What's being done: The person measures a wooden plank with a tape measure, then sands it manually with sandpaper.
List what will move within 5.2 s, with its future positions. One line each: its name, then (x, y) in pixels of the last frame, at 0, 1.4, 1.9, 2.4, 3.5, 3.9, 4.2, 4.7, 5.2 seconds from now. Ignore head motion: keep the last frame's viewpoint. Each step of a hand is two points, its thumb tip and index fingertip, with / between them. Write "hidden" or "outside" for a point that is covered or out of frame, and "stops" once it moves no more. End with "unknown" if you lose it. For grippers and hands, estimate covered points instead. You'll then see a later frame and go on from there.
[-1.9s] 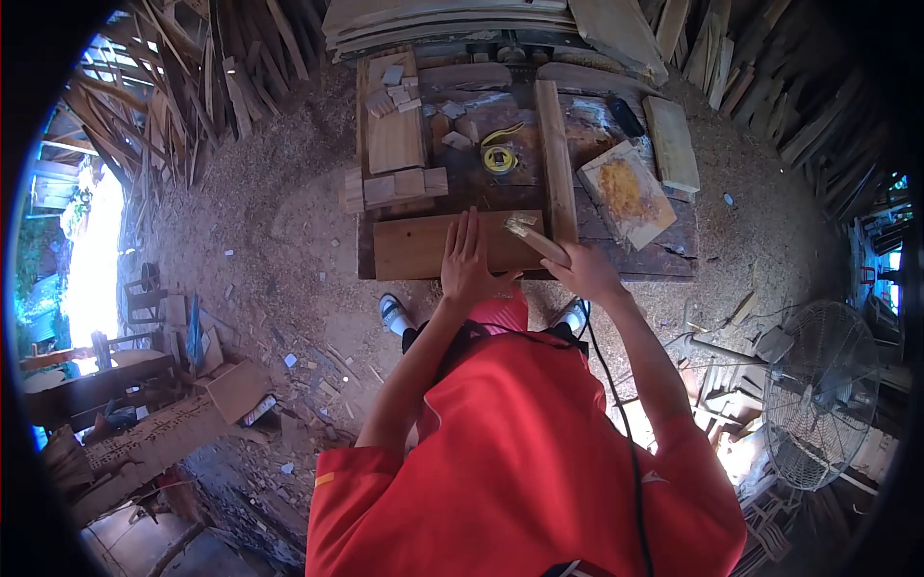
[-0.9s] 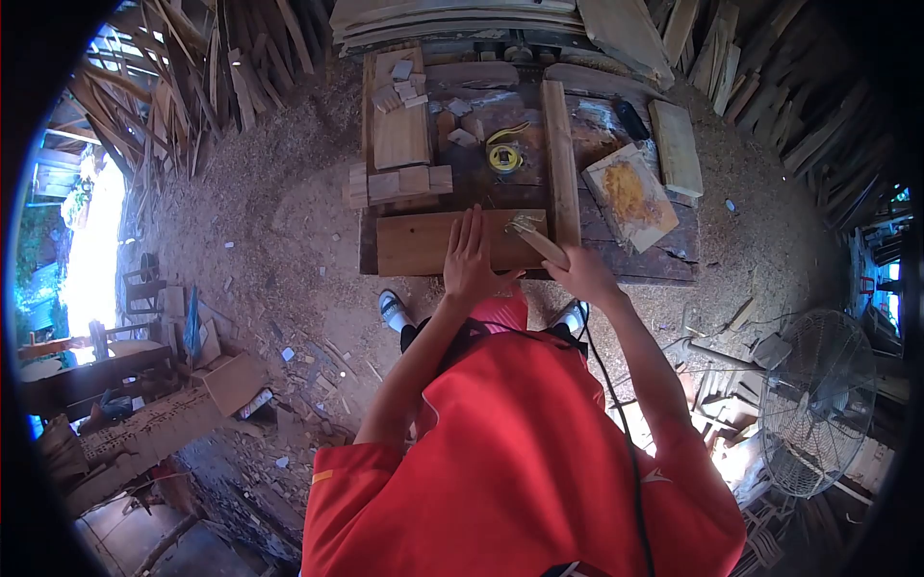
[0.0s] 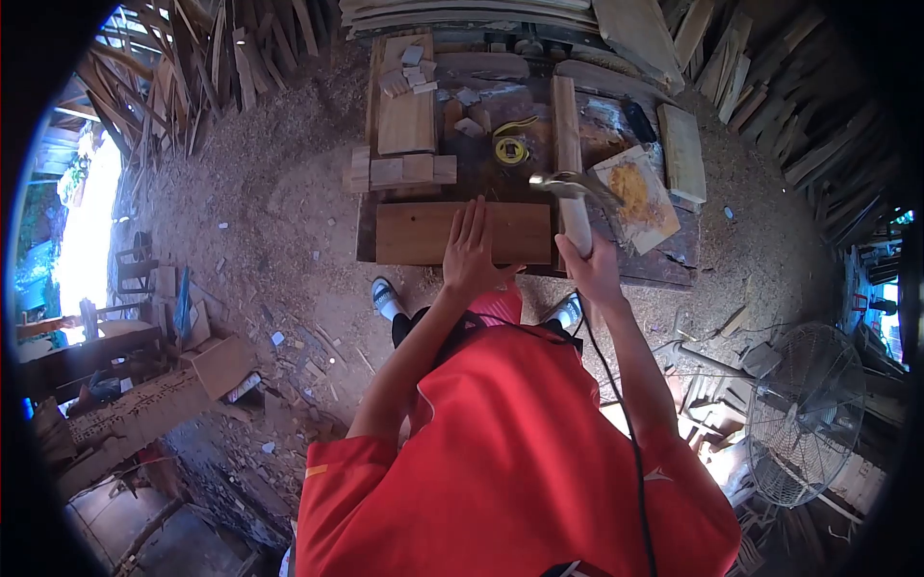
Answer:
claw hammer with pale handle: (577, 226) (574, 225) (560, 238) (584, 229) (566, 229) (549, 223) (551, 222) (551, 227) (542, 220)
right hand: (553, 242)/(562, 240) (557, 240)/(568, 237) (549, 251)/(561, 247) (567, 241)/(577, 224) (518, 225)/(520, 216) (529, 226)/(537, 211) (522, 222)/(532, 209) (521, 228)/(532, 213) (514, 225)/(523, 211)

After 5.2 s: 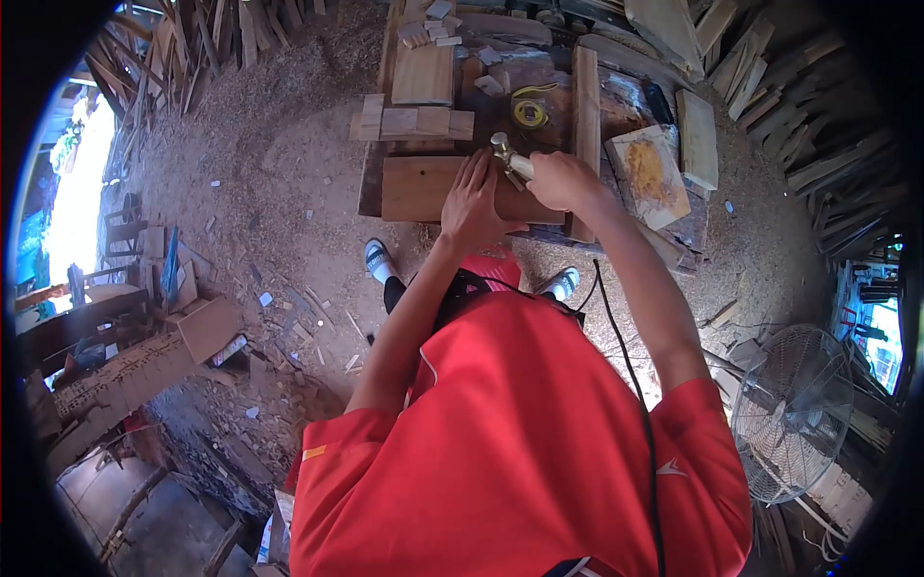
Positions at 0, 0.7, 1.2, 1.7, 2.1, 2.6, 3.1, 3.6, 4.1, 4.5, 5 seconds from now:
claw hammer with pale handle: (560, 185) (588, 183) (591, 204) (579, 226) (597, 214) (594, 201) (590, 202) (602, 197) (662, 194) stops
left hand: (523, 224)/(492, 157) (523, 223)/(491, 157) (523, 226)/(491, 155) (515, 216)/(476, 150) (512, 216)/(477, 148) (515, 216)/(512, 170) (516, 216)/(513, 170) (516, 215)/(513, 173) (514, 207)/(509, 173) (511, 142)/(501, 138) (494, 146)/(480, 136)
right hand: (531, 186)/(540, 173) (549, 183)/(549, 181) (548, 196)/(554, 186) (549, 231)/(543, 211) (572, 207)/(582, 194) (586, 213)/(601, 190) (585, 212)/(600, 194) (603, 202)/(619, 188) (652, 171)/(667, 156) (652, 175)/(669, 164) (652, 176)/(670, 164)

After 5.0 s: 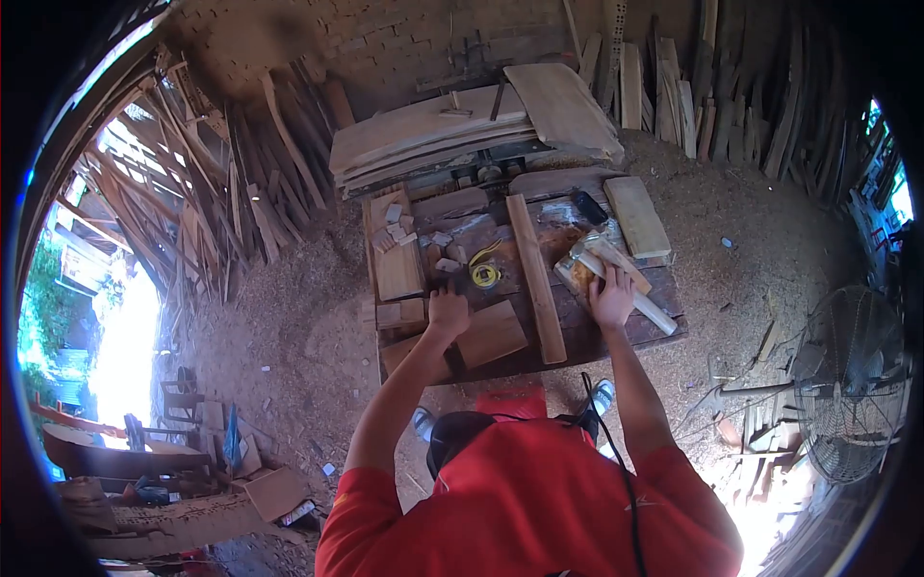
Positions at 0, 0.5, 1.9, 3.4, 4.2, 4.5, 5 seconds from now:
dark sandpaper piece: (453, 286) (454, 279) (471, 345) (451, 348) (442, 349) (492, 332) (495, 320)
left hand: (468, 310)/(457, 305) (469, 292)/(461, 281) (441, 385)/(393, 352) (434, 385)/(365, 363) stops
right hand: (597, 279)/(608, 260) (597, 280)/(607, 259) (481, 358)/(467, 344) (458, 369)/(441, 347) (449, 370)/(432, 350) (489, 362)/(466, 346) (487, 349)/(469, 331)

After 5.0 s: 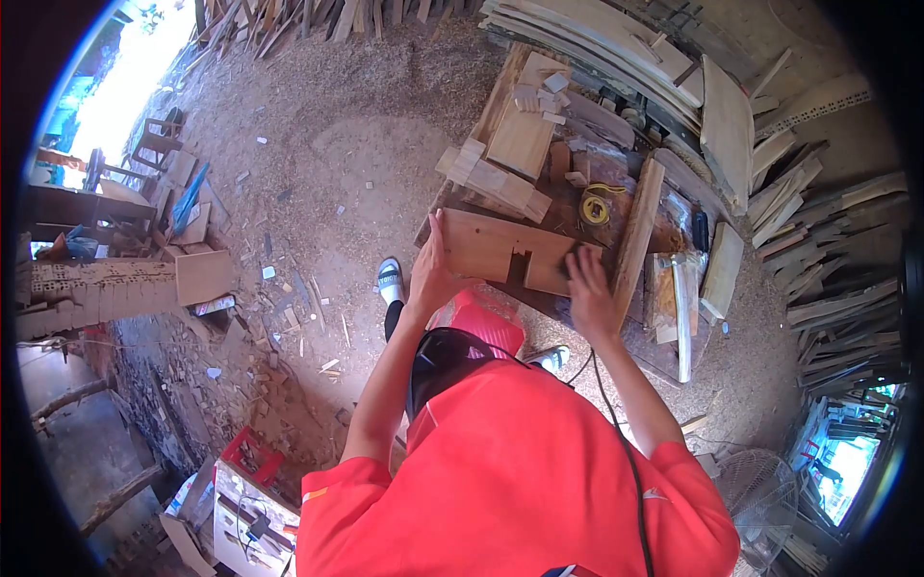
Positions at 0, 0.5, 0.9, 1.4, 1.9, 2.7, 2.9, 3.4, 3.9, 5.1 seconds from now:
notched wooden plank: (521, 252) (519, 256) (521, 254) (522, 255) (518, 253) (526, 267) (528, 271) (539, 262) (530, 265) (537, 261)
dark sandpaper piece: (582, 261) (551, 259) (525, 246) (567, 261) (572, 265) (619, 261) (627, 268) (634, 260) (632, 271) (542, 271)
left hand: (479, 283)/(428, 213) (481, 280)/(426, 212) (484, 278)/(430, 213) (479, 231)/(437, 194) (473, 239)/(436, 207) (462, 247)/(439, 230) (469, 246)/(447, 227) (481, 266)/(453, 245) (484, 274)/(455, 249) (479, 274)/(453, 250)
right hand: (557, 283)/(554, 254) (544, 277)/(541, 246) (502, 270)/(503, 233) (543, 277)/(545, 253) (550, 271)/(554, 250) (622, 265)/(612, 266) (629, 270)/(617, 271) (624, 266)/(627, 256) (597, 265)/(598, 244) (542, 292)/(535, 261)

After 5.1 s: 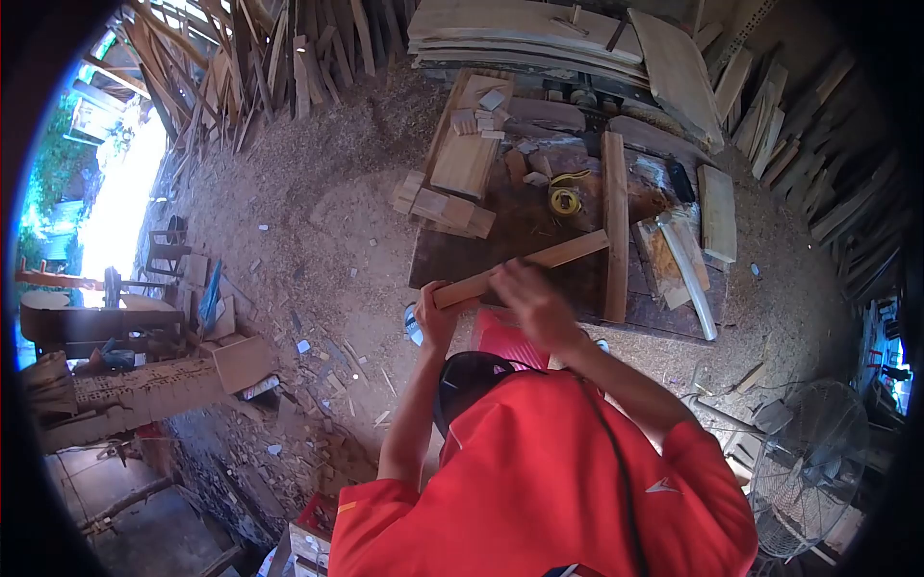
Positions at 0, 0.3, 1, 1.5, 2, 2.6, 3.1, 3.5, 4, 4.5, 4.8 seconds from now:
notched wooden plank: (521, 268) (521, 267) (523, 266) (524, 264) (521, 264) (520, 264) (518, 262) (511, 256) (517, 252) (519, 252) (541, 249)
dark sandpaper piece: (517, 277) (501, 278) (504, 268) (471, 283) (552, 257) (587, 238) (533, 273) (569, 258) (549, 278) (540, 279) (567, 277)
right hand: (524, 297)/(506, 270) (513, 296)/(496, 270) (485, 303)/(471, 270) (476, 314)/(453, 290) (556, 274)/(543, 249) (555, 261)/(554, 237) (524, 292)/(519, 269) (574, 268)/(581, 246) (541, 280)/(549, 260) (534, 275)/(538, 269) (571, 269)/(572, 263)

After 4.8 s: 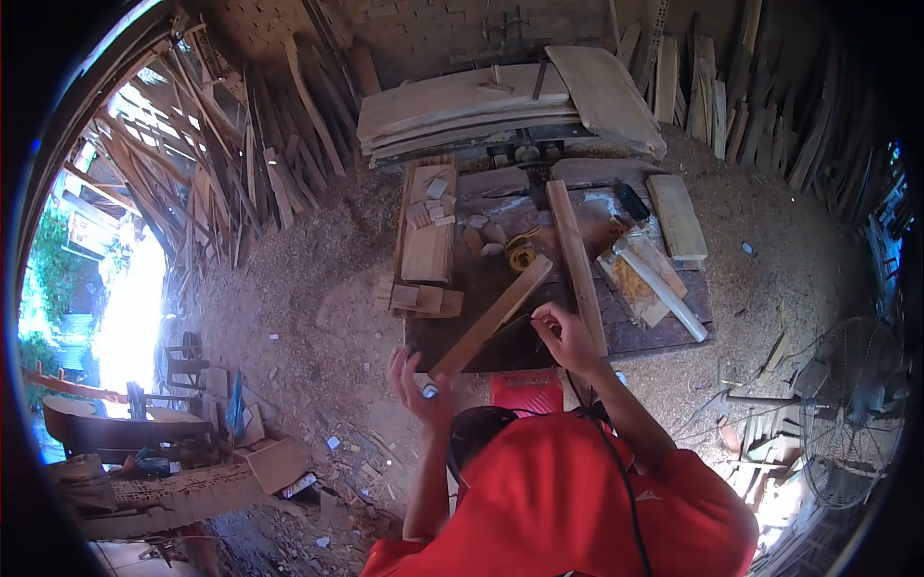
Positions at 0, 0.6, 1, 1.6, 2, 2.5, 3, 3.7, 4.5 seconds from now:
dark sandpaper piece: (531, 332) (475, 355) (460, 371) (484, 313) (513, 287) (530, 260) (492, 299) (510, 281) (464, 332)
left hand: (450, 369)/(417, 349) (457, 338)/(470, 347) (432, 346)/(453, 368) (456, 365)/(424, 345) (462, 369)/(444, 356) stops
right hand: (532, 324)/(533, 318) (497, 374)/(484, 352) (476, 391)/(448, 382) (483, 315)/(479, 310) (512, 305)/(498, 285) (512, 290)/(507, 272) (489, 318)/(482, 302) (500, 300)/(495, 284) (465, 345)/(454, 333)

